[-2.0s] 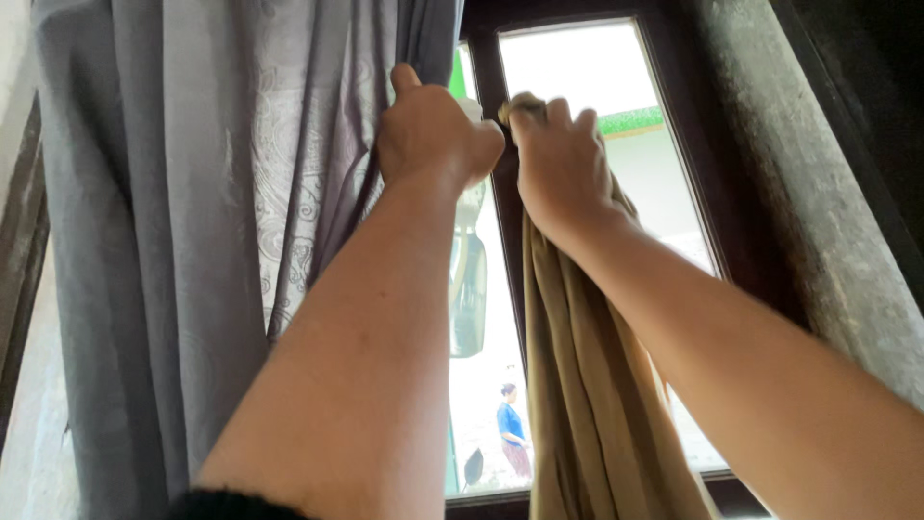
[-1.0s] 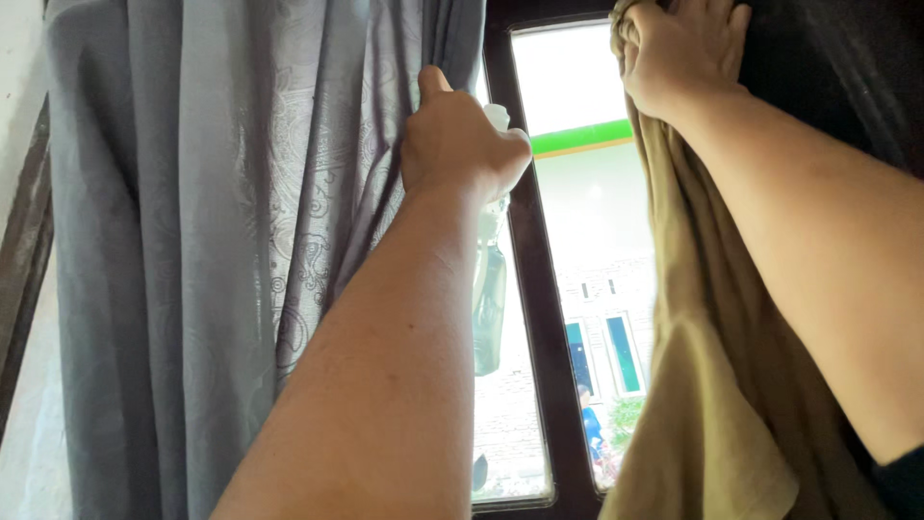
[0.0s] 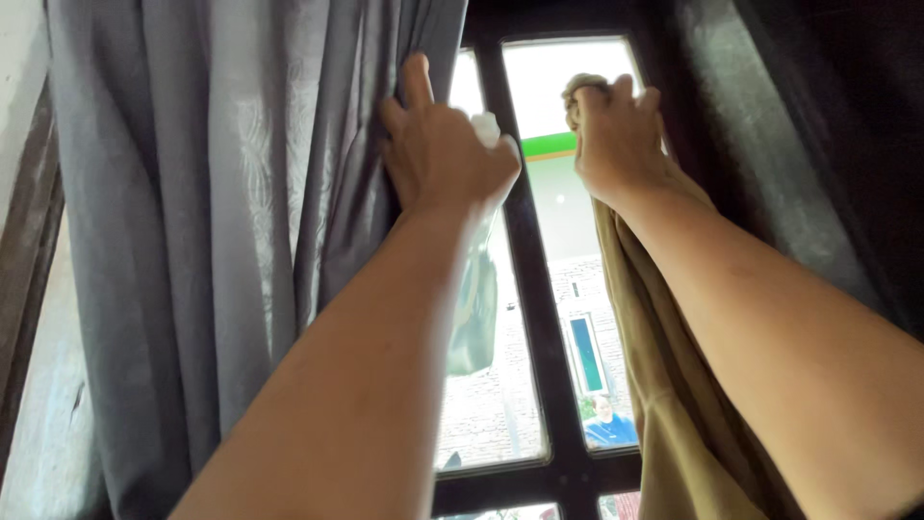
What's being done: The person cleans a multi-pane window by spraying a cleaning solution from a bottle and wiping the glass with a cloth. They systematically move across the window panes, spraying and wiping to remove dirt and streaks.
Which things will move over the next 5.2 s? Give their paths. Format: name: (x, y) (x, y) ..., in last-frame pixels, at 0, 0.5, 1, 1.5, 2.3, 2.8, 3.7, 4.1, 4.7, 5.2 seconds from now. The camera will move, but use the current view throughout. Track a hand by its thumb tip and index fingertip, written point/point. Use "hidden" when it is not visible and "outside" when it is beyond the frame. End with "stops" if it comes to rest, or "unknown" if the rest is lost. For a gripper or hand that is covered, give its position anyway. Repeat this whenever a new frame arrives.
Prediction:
clear spray bottle: (476, 274) (483, 315) (477, 240) (530, 304) (552, 293) (556, 255) (605, 229) (583, 318) (551, 286) (586, 309)
olive-brown cloth: (671, 332) (706, 343) (692, 425) (654, 340) (665, 297) (735, 395) (759, 358) (702, 289) (700, 354) (698, 373)
grey curtain: (231, 217) (261, 226) (234, 196) (282, 235) (329, 202) (310, 206) (389, 202) (376, 233) (350, 212) (385, 221)
left hand: (500, 142)/(471, 155) (505, 181)/(467, 193) (500, 114)/(466, 114) (553, 166)/(515, 170) (569, 172)/(534, 176) (582, 119)/(527, 110) (623, 82)/(574, 84) (609, 195)/(566, 194) (584, 161)/(544, 163) (609, 175)/(573, 180)
right hand: (581, 130)/(579, 97) (625, 117)/(618, 99) (603, 264)/(591, 245) (566, 126)/(552, 100) (609, 80)/(605, 66) (671, 230)/(662, 198) (646, 235)/(629, 207) (635, 95)/(626, 77) (643, 243)/(636, 197) (626, 243)/(615, 204)

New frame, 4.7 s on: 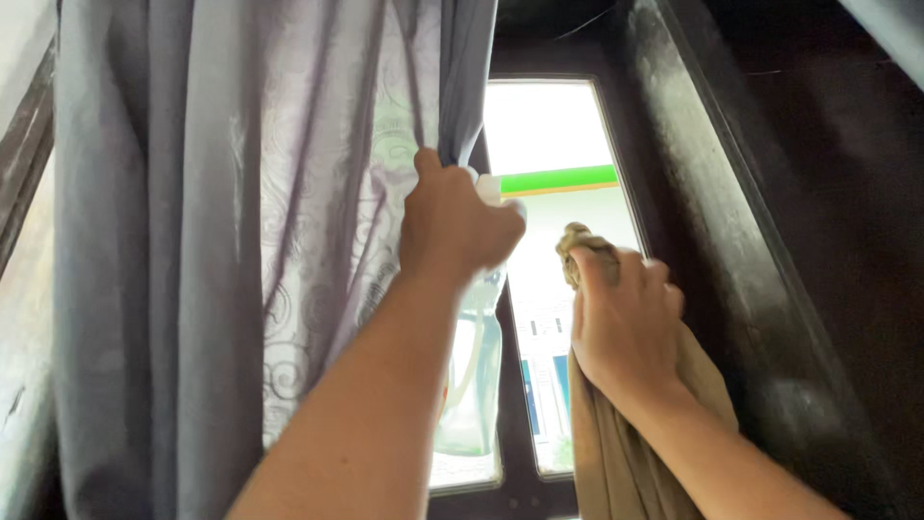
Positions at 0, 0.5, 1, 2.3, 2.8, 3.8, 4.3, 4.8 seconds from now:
clear spray bottle: (474, 344) (509, 374) (455, 346) (487, 368) (401, 420) (319, 514) (321, 506) (326, 488)
olive-brown cloth: (628, 426) (623, 453) (612, 441) (628, 379) (618, 361) outside outside outside
grey curtain: (238, 246) (283, 259) (227, 256) (256, 267) (158, 288) (148, 280) (154, 281) (136, 262)
left hand: (519, 209)/(477, 203) (543, 228)/(506, 227) (499, 217)/(462, 207) (513, 240)/(482, 224) (442, 267)/(396, 252) (366, 349)/(339, 339) (365, 345)/(342, 338) (353, 338)/(341, 347)
right hand: (580, 297)/(576, 248) (560, 298)/(551, 255) (548, 268)/(542, 240) (556, 177)/(548, 141) (576, 152)/(572, 126) (501, 347)/(500, 327) (554, 343)/(556, 321) (474, 380)/(458, 363)

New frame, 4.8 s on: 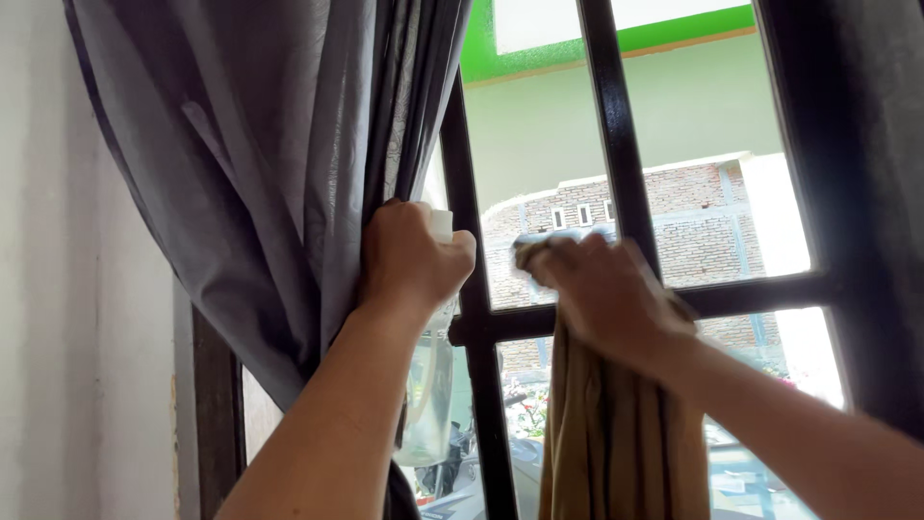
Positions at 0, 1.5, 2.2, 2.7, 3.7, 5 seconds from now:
clear spray bottle: (432, 361) (417, 382) (380, 381) (386, 383) (417, 206) (467, 202)
olive-brown cloth: (624, 404) (666, 400) (646, 332) (613, 365) (566, 251) (592, 220)
grey curtain: (274, 173) (268, 186) (232, 192) (235, 182) (216, 109) (284, 111)
left hand: (447, 239)/(436, 249) (444, 252)/(432, 262) (416, 252)/(399, 271) (421, 251)/(392, 250) (437, 75)/(388, 58) (470, 70)/(448, 63)
right hand: (554, 285)/(538, 270) (596, 275)/(599, 266) (591, 144)/(608, 138) (542, 224)/(524, 195) (516, 91)/(512, 50) (555, 31)/outside

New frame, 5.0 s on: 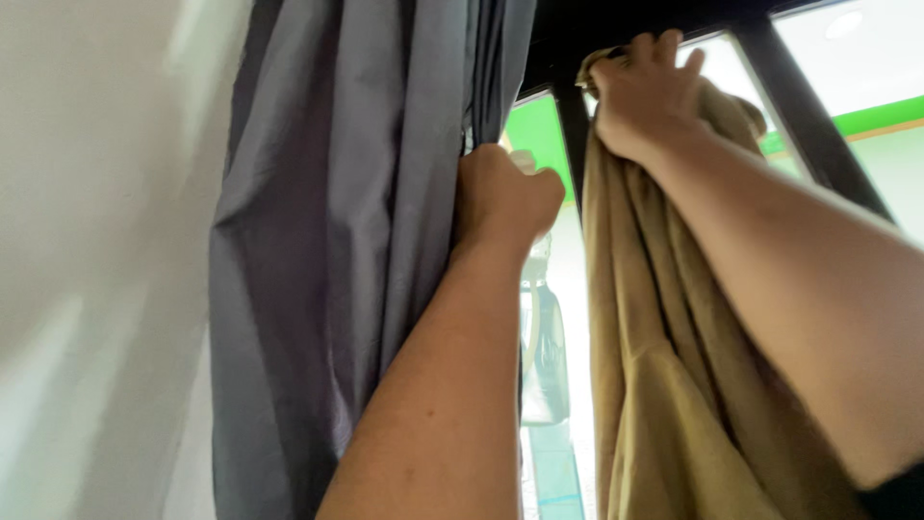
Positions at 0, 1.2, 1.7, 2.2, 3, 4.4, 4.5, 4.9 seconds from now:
clear spray bottle: (541, 311) (511, 416) (485, 287) (482, 411) (518, 391) (400, 385) (418, 369) (447, 418)
olive-brown cloth: (671, 303) (710, 315) (749, 405) (659, 299) (698, 297) (686, 322) (720, 367) (744, 397)
grey curtain: (339, 231) (308, 288) (271, 210) (309, 241) (330, 256) (210, 267) (219, 266) (282, 283)
left hand: (537, 172)/(508, 163) (514, 268)/(491, 263) (500, 142)/(479, 168) (500, 262)/(489, 274) (526, 229)/(503, 228) (426, 229)/(399, 210) (443, 223)/(425, 224) (460, 259)/(449, 262)
right hand: (609, 110)/(604, 79) (623, 98)/(625, 77) (628, 322)/(620, 284) (565, 110)/(569, 96) (578, 92)/(588, 80) (561, 141)/(562, 119) (596, 199)/(595, 175) (596, 233)/(588, 211)

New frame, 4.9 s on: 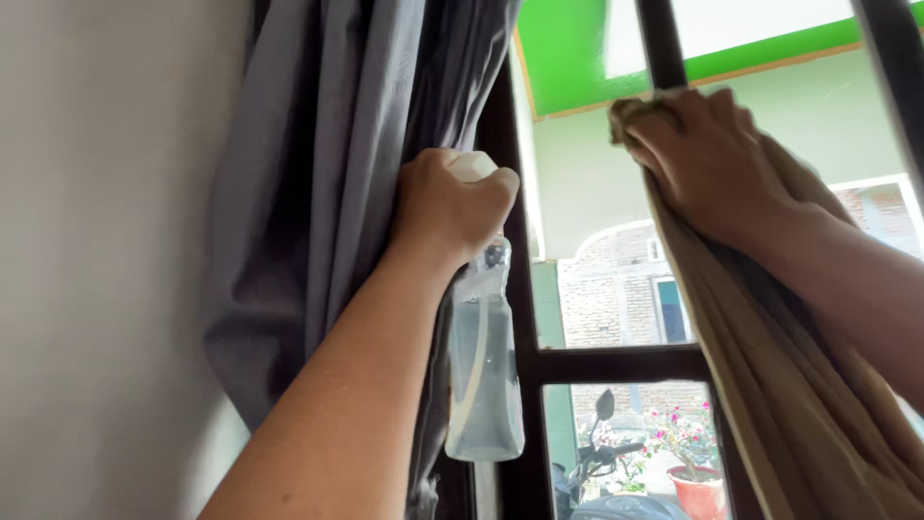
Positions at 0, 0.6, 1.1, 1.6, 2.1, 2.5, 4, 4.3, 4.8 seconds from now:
clear spray bottle: (481, 329) (418, 404) (465, 433) (484, 370) (501, 393) (508, 373) (543, 307) (543, 302) (551, 329)
olive-brown cloth: (772, 325) (643, 362) (619, 370) (730, 446) (617, 470) (702, 340) (630, 302) (651, 360) (634, 296)
grey curtain: (332, 202) (287, 233) (342, 246) (352, 239) (370, 239) (375, 230) (330, 208) (332, 210) (350, 219)
left hand: (498, 183)/(487, 186) (436, 244)/(445, 246) (502, 277)/(487, 278) (498, 240)/(488, 235) (514, 249)/(504, 257) (514, 238)/(499, 232) (530, 148)/(500, 145) (528, 149)/(512, 155) (530, 169)/(517, 173)
right hand: (639, 159)/(633, 135) (565, 199)/(562, 180) (549, 190)/(541, 174) (662, 346)/(614, 318) (559, 364)/(536, 344) (637, 161)/(623, 157) (527, 86)/(529, 35) (570, 212)/(552, 161) (550, 80)/(555, 38)

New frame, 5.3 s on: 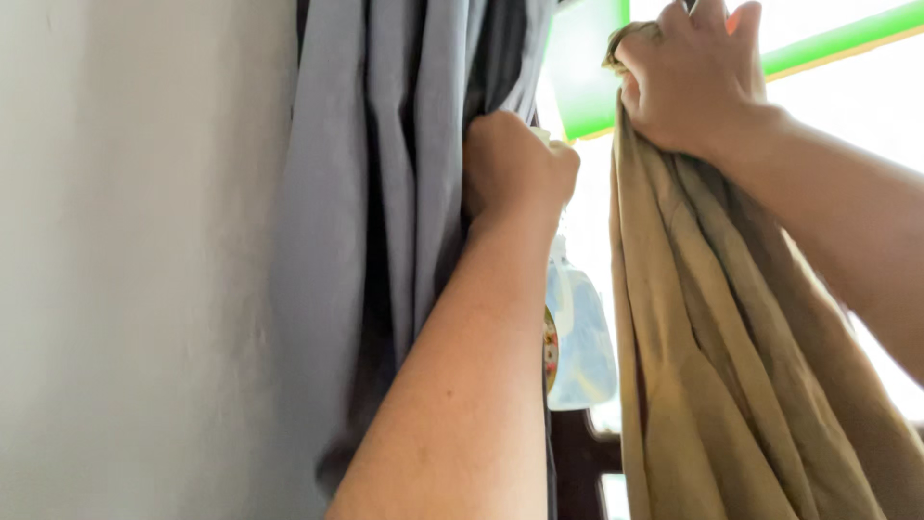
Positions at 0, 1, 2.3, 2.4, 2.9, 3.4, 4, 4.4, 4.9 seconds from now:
clear spray bottle: (573, 296) (602, 294) (606, 358) (614, 388) (616, 421) (597, 422) (598, 502) outside outside
olive-brown cloth: (722, 303) (710, 267) (762, 361) (760, 315) (779, 413) (768, 429) outside outside outside
grey curtain: (383, 217) (404, 190) (442, 190) (453, 211) (462, 209) (456, 204) (478, 270) (522, 395) outside
left hand: (552, 151)/(538, 156) (583, 133)/(555, 138) (582, 185)/(570, 195) (596, 226)/(586, 235) (604, 250)/(581, 260) (594, 262)/(584, 279) (637, 358)/(608, 348) outside outside
right hand: (630, 81)/(630, 61) (576, 94)/(574, 70) (629, 252)/(619, 225) (642, 133)/(626, 117) (656, 308)/(614, 266) (639, 312)/(608, 276) (665, 339)/(657, 313) outside outside

